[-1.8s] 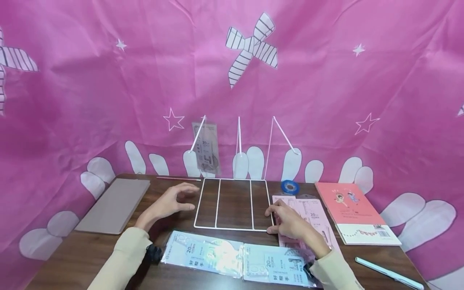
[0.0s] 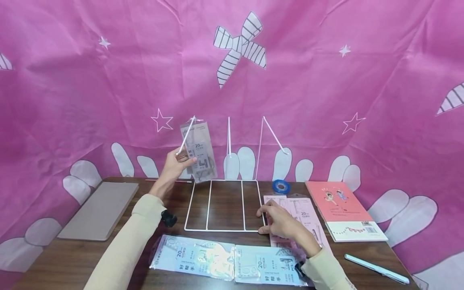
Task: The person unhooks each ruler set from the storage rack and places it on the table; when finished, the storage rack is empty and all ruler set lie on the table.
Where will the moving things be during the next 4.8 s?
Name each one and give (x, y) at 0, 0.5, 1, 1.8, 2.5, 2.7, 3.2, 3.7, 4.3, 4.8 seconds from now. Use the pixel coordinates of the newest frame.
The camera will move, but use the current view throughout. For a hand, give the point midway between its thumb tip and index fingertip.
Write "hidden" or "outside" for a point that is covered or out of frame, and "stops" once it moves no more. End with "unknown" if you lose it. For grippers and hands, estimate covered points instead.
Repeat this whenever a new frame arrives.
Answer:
pink ruler set in clear packet: (199, 152) (194, 160) (192, 166) (185, 181) (180, 190) (179, 192) (175, 193) (154, 200) (140, 212) (137, 213)
left hand: (197, 154) (191, 158) (190, 166) (184, 180) (179, 190) (177, 191) (173, 193) (149, 198) (136, 204) (135, 201)

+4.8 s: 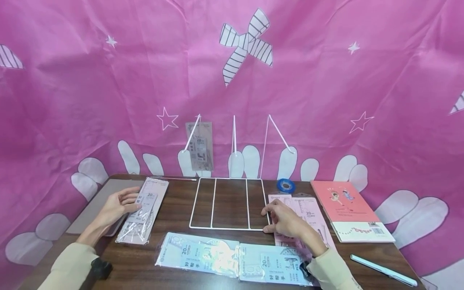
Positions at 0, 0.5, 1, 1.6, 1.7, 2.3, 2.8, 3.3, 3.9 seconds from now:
pink ruler set in clear packet: (144, 210) (147, 225) stops
pink ruler set in clear packet: (200, 147) (200, 147) (200, 147) (200, 146) (200, 146) (200, 152) (196, 160) (195, 167) (192, 173)
left hand: (141, 198) (142, 199) (153, 185) (195, 150) (197, 150) (197, 152) (192, 160) (190, 165) (187, 172)

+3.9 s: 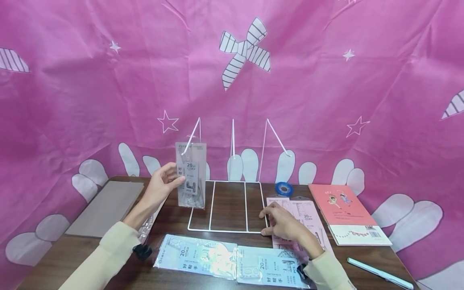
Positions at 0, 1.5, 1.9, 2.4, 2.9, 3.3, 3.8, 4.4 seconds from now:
pink ruler set in clear packet: (191, 175) (185, 194) (182, 196) (172, 201) (170, 212) (172, 215) stops
left hand: (187, 174) (179, 193) (176, 195) (167, 200) (165, 206) stops

